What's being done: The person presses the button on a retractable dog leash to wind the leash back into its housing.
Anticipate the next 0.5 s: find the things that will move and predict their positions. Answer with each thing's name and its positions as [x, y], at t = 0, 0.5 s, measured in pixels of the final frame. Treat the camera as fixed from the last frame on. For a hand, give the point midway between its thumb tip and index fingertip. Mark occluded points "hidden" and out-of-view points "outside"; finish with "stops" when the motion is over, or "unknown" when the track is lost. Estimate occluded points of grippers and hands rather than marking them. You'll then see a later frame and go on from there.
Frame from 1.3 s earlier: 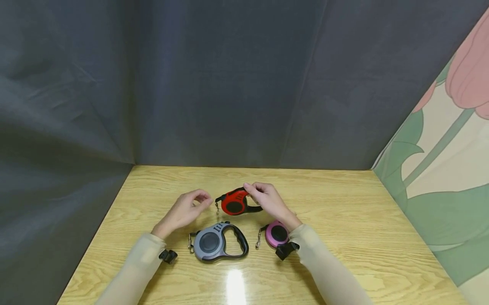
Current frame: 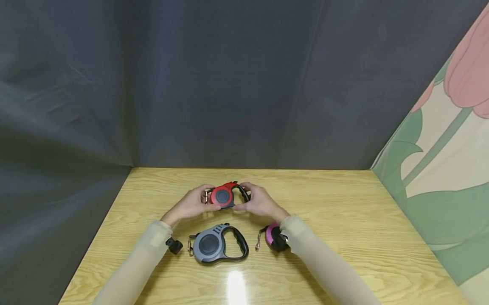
left hand: [223, 196] [222, 208]

